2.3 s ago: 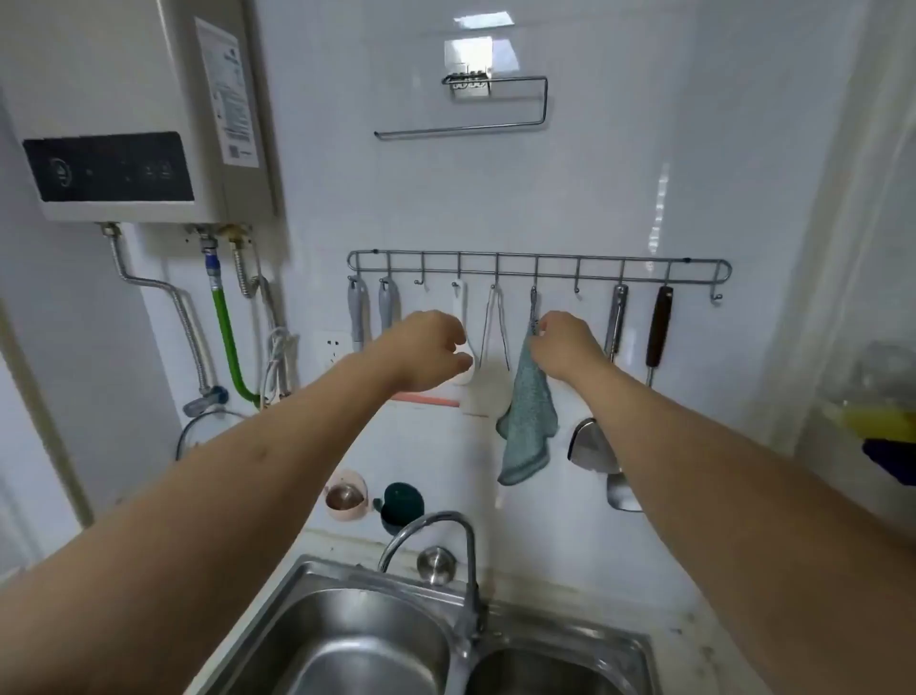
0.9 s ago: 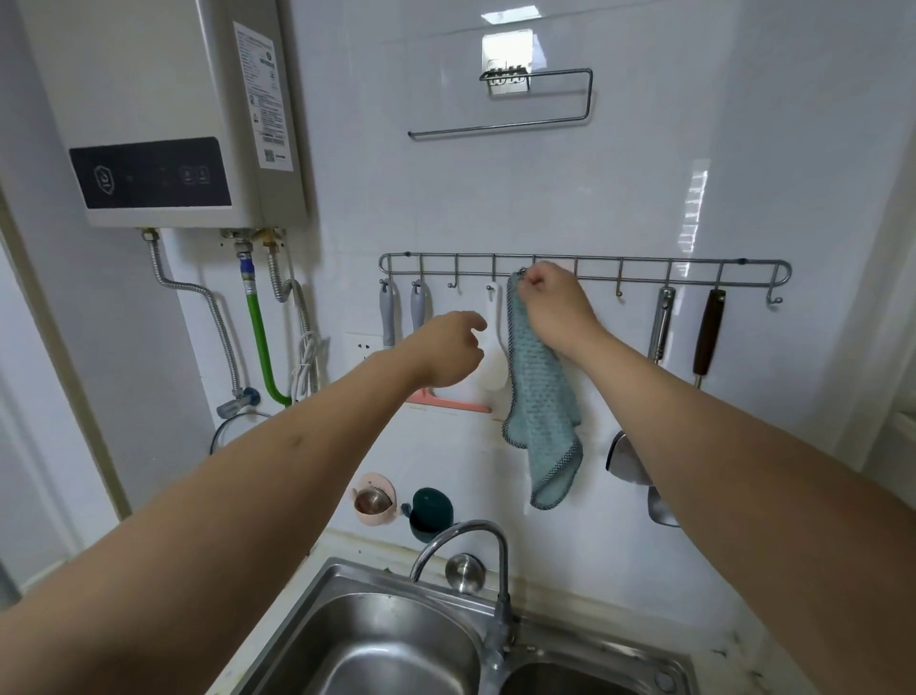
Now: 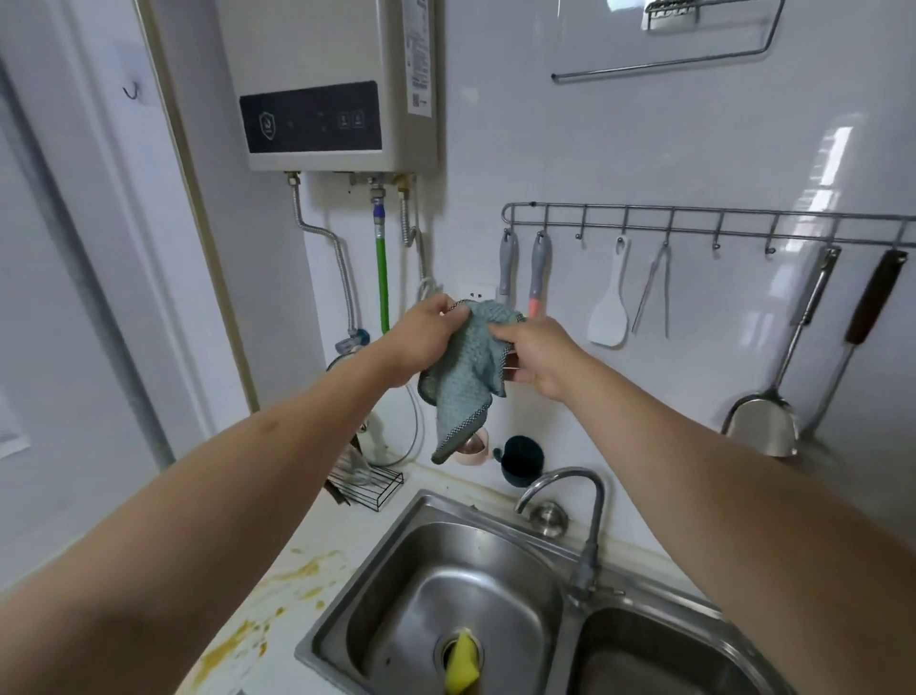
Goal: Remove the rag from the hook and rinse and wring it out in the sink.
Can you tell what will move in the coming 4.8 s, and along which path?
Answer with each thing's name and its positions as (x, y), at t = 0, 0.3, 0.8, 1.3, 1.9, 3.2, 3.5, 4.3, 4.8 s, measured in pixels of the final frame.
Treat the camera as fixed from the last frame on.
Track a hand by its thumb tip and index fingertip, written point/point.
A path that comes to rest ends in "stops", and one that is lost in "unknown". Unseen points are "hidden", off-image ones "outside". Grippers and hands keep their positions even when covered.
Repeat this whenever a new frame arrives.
teal cleaning rag: (467, 373) (429, 390) (415, 423) (424, 420) (455, 495) (514, 552) (515, 552) (505, 549) (512, 555)
left hand: (474, 301)/(463, 327) (414, 399)/(400, 387) (355, 389)/(346, 375) (347, 415)/(347, 423) (455, 463)/(461, 462) (503, 549)/(504, 549) (507, 555)/(504, 544) (501, 555)/(499, 537) (506, 553)/(504, 545)
right hand: (485, 332)/(485, 334) (486, 316)/(492, 316) (469, 377)/(469, 367) (502, 403)/(504, 404) (467, 453)/(455, 454) (600, 592)/(597, 594) (593, 587)/(598, 592) (515, 543)/(504, 537) (519, 547)/(516, 539)

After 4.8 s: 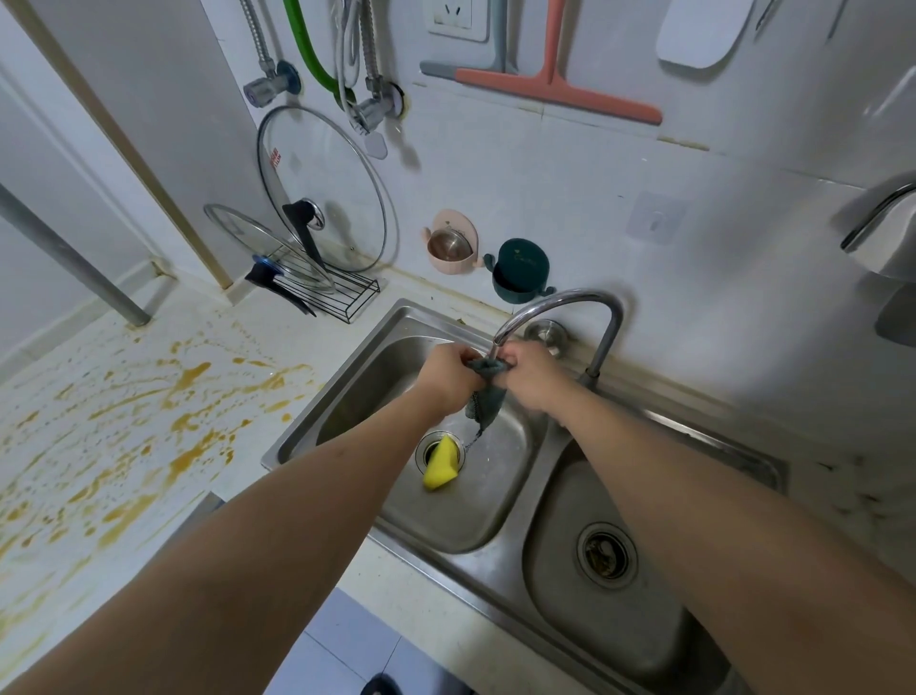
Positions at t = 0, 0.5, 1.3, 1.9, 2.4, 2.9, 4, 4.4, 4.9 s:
teal cleaning rag: (487, 390) (490, 385) (492, 378) (476, 396) (439, 384) (406, 332) (454, 348) (426, 319) (403, 317)
metal faucet lever: hidden hidden (594, 412) hidden hidden hidden hidden (582, 436) (582, 436)
left hand: (479, 387)/(479, 377) (483, 402)/(483, 394) (483, 374)/(491, 374) (484, 384)/(489, 389) (432, 401)/(439, 362) (412, 346)/(417, 361) (447, 352)/(446, 326) (432, 311)/(436, 346) (425, 309)/(417, 336)
right hand: (496, 380)/(492, 375) (491, 353)/(489, 355) (558, 409)/(551, 413) (520, 425)/(524, 392) (450, 395)/(449, 394) (458, 387)/(411, 311) (462, 384)/(467, 369) (459, 346)/(423, 280) (403, 315)/(406, 277)

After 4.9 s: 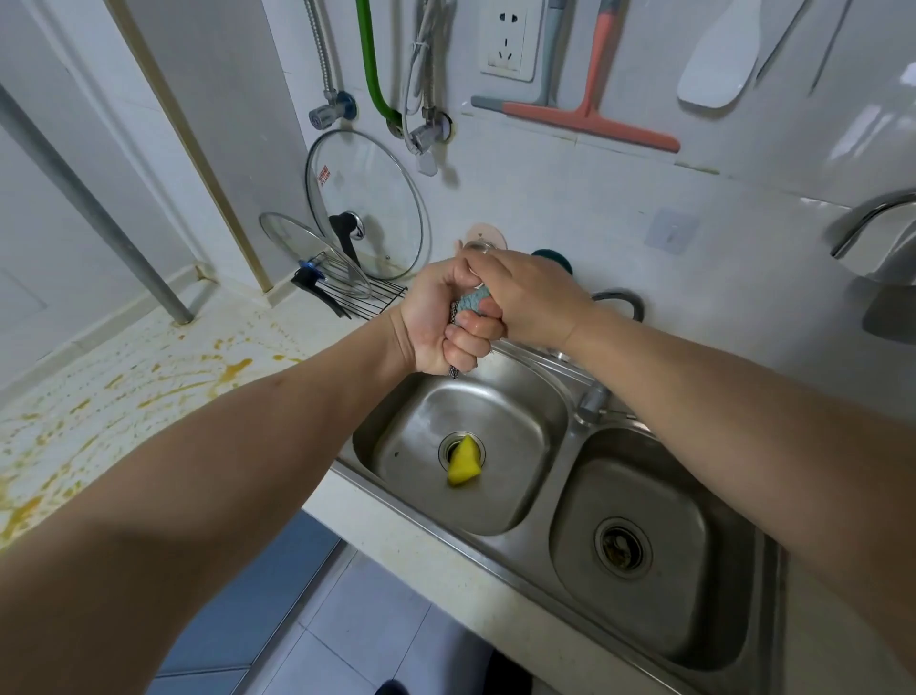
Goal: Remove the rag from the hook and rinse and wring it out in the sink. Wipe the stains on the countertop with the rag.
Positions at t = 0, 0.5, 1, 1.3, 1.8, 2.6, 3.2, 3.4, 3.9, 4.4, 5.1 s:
teal cleaning rag: (469, 301) hidden hidden hidden (478, 325) (373, 333) (75, 414) (15, 429) outside (25, 354) (83, 327)
left hand: (494, 291)/(487, 314) (497, 317)/(498, 317) (484, 311)/(484, 308) (483, 315)/(478, 308) (465, 343)/(462, 326) (359, 344)/(358, 344) (54, 354)/(90, 374) (14, 413)/(47, 407) outside (26, 398)/(60, 398) (7, 299)/(8, 261)
right hand: (466, 301)/(468, 270) (515, 299)/(520, 294) (519, 320)/(523, 327) (508, 344)/(520, 333) (495, 333)/(491, 325) (365, 291)/(363, 292) (51, 472)/(81, 398) (14, 482)/(9, 417) outside (0, 299)/(4, 285) (96, 288)/(140, 300)

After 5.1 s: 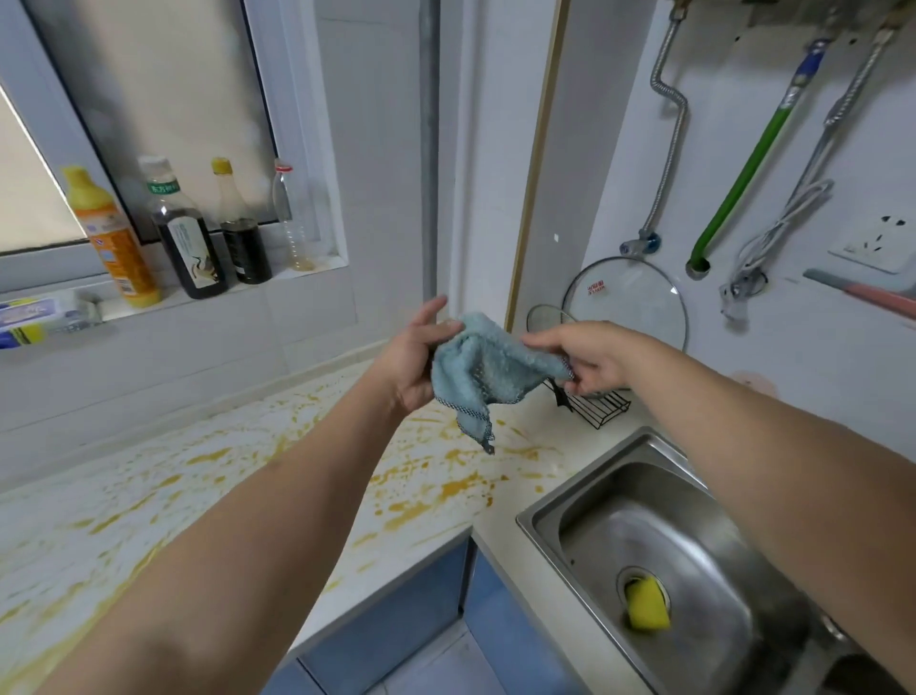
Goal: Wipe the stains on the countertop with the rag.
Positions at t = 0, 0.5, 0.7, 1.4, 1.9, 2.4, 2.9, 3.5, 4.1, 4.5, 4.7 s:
teal cleaning rag: (487, 368) (449, 370) (431, 367) (365, 370) (400, 387) (417, 352) (472, 395) (546, 426) (591, 424) (573, 465) (528, 491)
left hand: (463, 336)/(452, 306) (429, 354)/(429, 316) (411, 346)/(418, 289) (343, 355)/(367, 317) (315, 376)/(319, 351) (309, 340)/(326, 324) (428, 363)/(434, 357) (532, 393)/(526, 398) (507, 519)/(506, 520) (532, 513)/(524, 517) (516, 510)/(519, 521)
right hand: (518, 346)/(530, 362) (511, 339)/(520, 350) (466, 358)/(459, 383) (409, 337)/(400, 335) (421, 329)/(447, 321) (486, 336)/(485, 315) (488, 350)/(498, 351) (549, 418)/(536, 416) (599, 437)/(595, 433) (562, 488)/(560, 468) (521, 521)/(517, 514)

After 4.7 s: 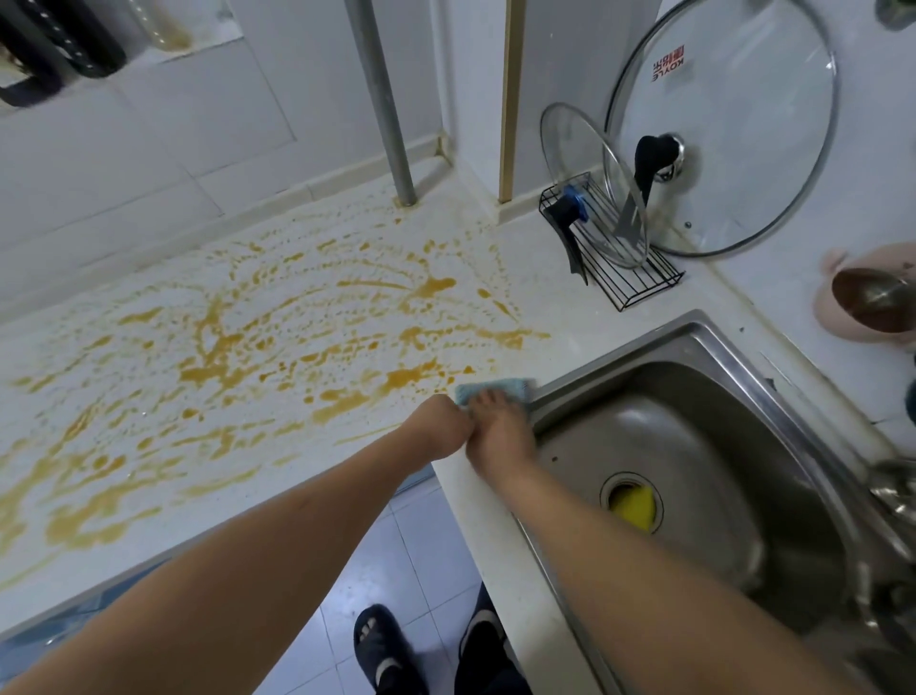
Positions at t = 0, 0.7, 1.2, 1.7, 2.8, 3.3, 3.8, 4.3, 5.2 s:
teal cleaning rag: (494, 393) (535, 346) (388, 420) (450, 365) (280, 430) (218, 470) (317, 442) (420, 397) (398, 370)
left hand: (457, 425)/(455, 441) (400, 430)/(383, 440) (347, 451)/(353, 467) (276, 486)/(279, 494) (142, 573)/(137, 563) (120, 600)/(140, 559) (132, 556)/(140, 534) (267, 487)/(265, 479) (297, 492)/(251, 471)
right hand: (475, 429)/(476, 417) (512, 373)/(515, 337) (391, 441)/(378, 424) (458, 378)/(451, 371) (296, 439)/(283, 432) (199, 509)/(194, 471) (324, 463)/(310, 441) (422, 375)/(416, 384) (396, 389)/(399, 379)

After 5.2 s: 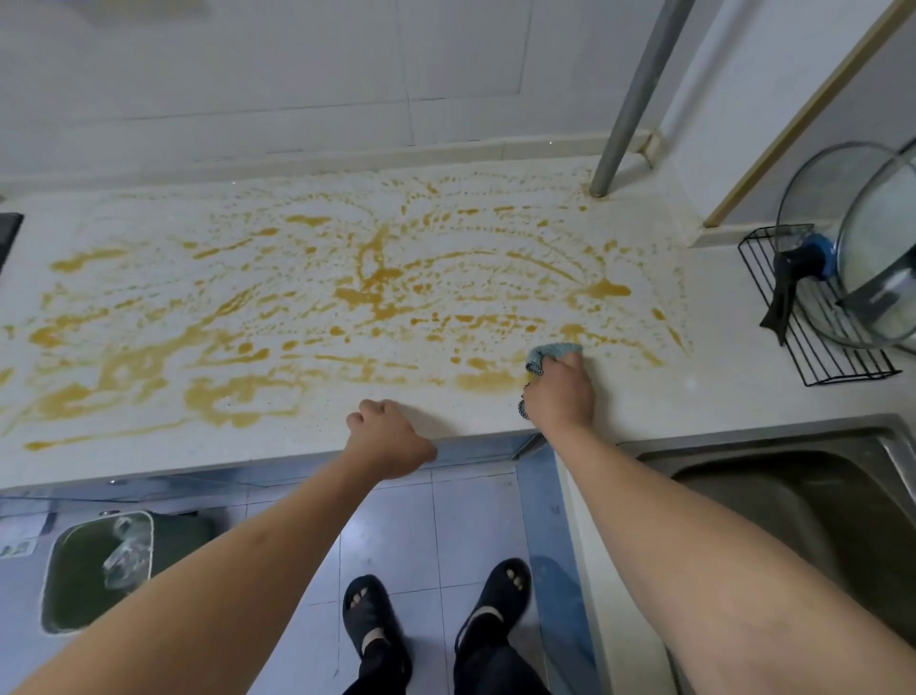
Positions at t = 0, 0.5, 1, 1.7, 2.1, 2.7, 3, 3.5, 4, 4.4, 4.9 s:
teal cleaning rag: (551, 363) (419, 380) (432, 384) (536, 374) (470, 376) (679, 382) (718, 353) (626, 335) (640, 361) (610, 370) (569, 367)
left hand: (431, 449)/(384, 409) (394, 437)/(377, 406) (412, 392)/(429, 388) (390, 438)/(379, 439) (393, 441)/(376, 445) (521, 420)/(510, 387) (542, 398)/(523, 371) (550, 417)/(523, 373) (536, 423)/(529, 376) (537, 424)/(529, 374) (530, 419)/(530, 379)
right hand: (545, 381)/(545, 371) (416, 384)/(412, 397) (457, 394)/(439, 371) (512, 392)/(537, 372) (441, 403)/(458, 385) (664, 420)/(676, 392) (706, 365)/(711, 344) (620, 363)/(614, 338) (653, 354)/(663, 337) (622, 399)/(604, 371) (578, 392)/(564, 361)

